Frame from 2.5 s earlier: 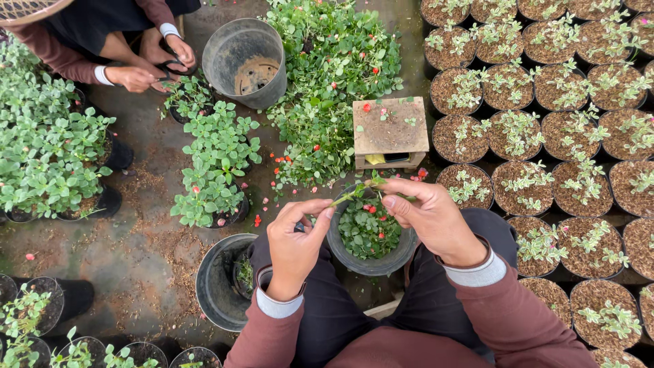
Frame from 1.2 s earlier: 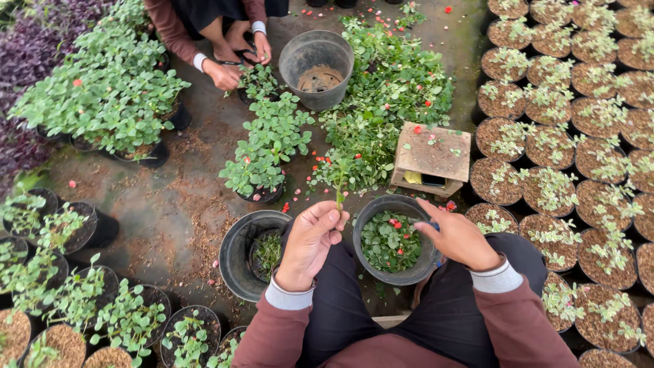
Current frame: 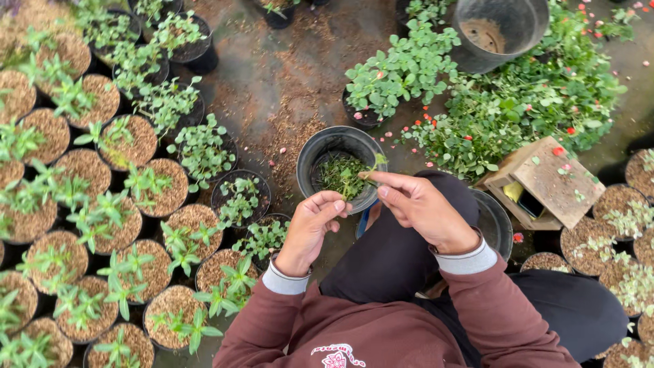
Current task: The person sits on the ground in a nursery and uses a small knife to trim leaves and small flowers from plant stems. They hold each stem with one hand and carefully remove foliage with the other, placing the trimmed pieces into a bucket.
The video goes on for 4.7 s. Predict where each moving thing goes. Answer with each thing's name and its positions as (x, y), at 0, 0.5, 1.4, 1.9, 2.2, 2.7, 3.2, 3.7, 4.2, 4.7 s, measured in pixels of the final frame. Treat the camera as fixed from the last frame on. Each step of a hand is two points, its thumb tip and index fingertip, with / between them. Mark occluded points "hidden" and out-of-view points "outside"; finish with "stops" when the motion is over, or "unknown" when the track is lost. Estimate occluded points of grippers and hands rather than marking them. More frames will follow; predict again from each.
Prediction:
small knife with blue handle: (372, 182) (475, 183) (571, 251) (576, 274) outside outside outside outside (627, 229) (618, 251)
green stem cutting with small leaves: (364, 180) (332, 179) hidden hidden hidden hidden hidden hidden hidden hidden
leafy stem cutting with broad leaves: hidden hidden hidden hidden hidden hidden hidden (455, 135) (612, 152) (627, 195)
left hand: (339, 203)/(342, 197) (328, 193)/(329, 188) (393, 235)/(387, 210) (450, 243)/(457, 189) (459, 235)/(462, 187) (447, 142)/(448, 140) (442, 128)/(445, 127) (449, 141)/(446, 142) (585, 175)/(586, 173) (606, 212)/(608, 210)
right hand: (382, 191)/(366, 175) (461, 188)/(451, 168) (545, 244)/(546, 245) (547, 262)/(554, 270) outside outside outside outside (631, 241)/(622, 215) (605, 235)/(609, 218)

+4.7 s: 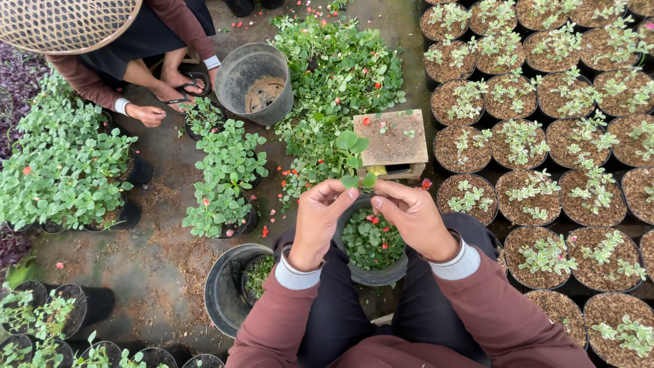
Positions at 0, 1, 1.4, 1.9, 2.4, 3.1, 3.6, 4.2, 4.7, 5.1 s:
small knife with blue handle: (393, 201) (399, 200) (397, 198) (388, 197) (385, 199) (406, 211) (405, 208) hidden hidden hidden
leafy stem cutting with broad leaves: (354, 169) (362, 169) (359, 174) (367, 176) (363, 177) (360, 180) (378, 202) (393, 212) (386, 212) (363, 204)
left hand: (355, 193)/(356, 189) (356, 198)/(355, 195) (355, 197)/(352, 195) (357, 200)/(353, 197) (356, 201)/(353, 199) (352, 206)/(351, 205) (366, 227)/(368, 226) (371, 234)/(370, 229) (364, 235)/(364, 231) (351, 221)/(354, 218)
right hand: (375, 203)/(368, 187) (380, 201)/(368, 182) (383, 202)/(373, 181) (389, 198)/(376, 182) (387, 204)/(370, 184) (394, 212)/(379, 191) (407, 213)/(391, 201) (403, 220)/(382, 204) (406, 212)/(392, 202) (408, 220)/(387, 201)

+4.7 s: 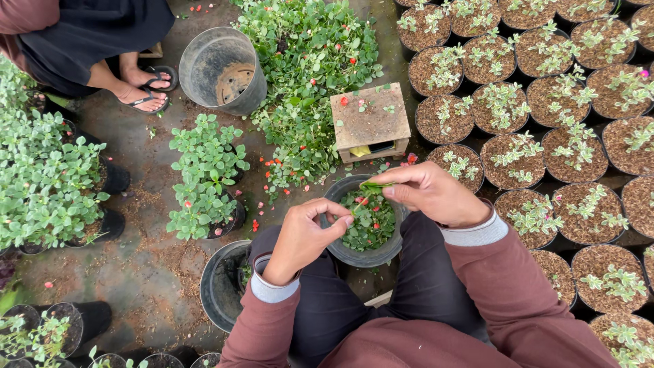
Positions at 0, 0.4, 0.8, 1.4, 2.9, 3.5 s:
small knife with blue handle: hidden hidden hidden (385, 191) (339, 197) (340, 220)
leafy stem cutting with broad leaves: (366, 194) (342, 188) (358, 198) (350, 203) (299, 198) (301, 218)
left hand: (346, 220)/(346, 216) (331, 207)/(334, 204) (343, 215)/(344, 212) (335, 209)/(334, 203) (307, 202)/(304, 195) (325, 214)/(314, 208)
right hand: (387, 192)/(372, 182) (389, 200)/(366, 182) (381, 192)/(355, 185) (362, 203)/(356, 181) (347, 205)/(331, 183) (345, 215)/(324, 203)

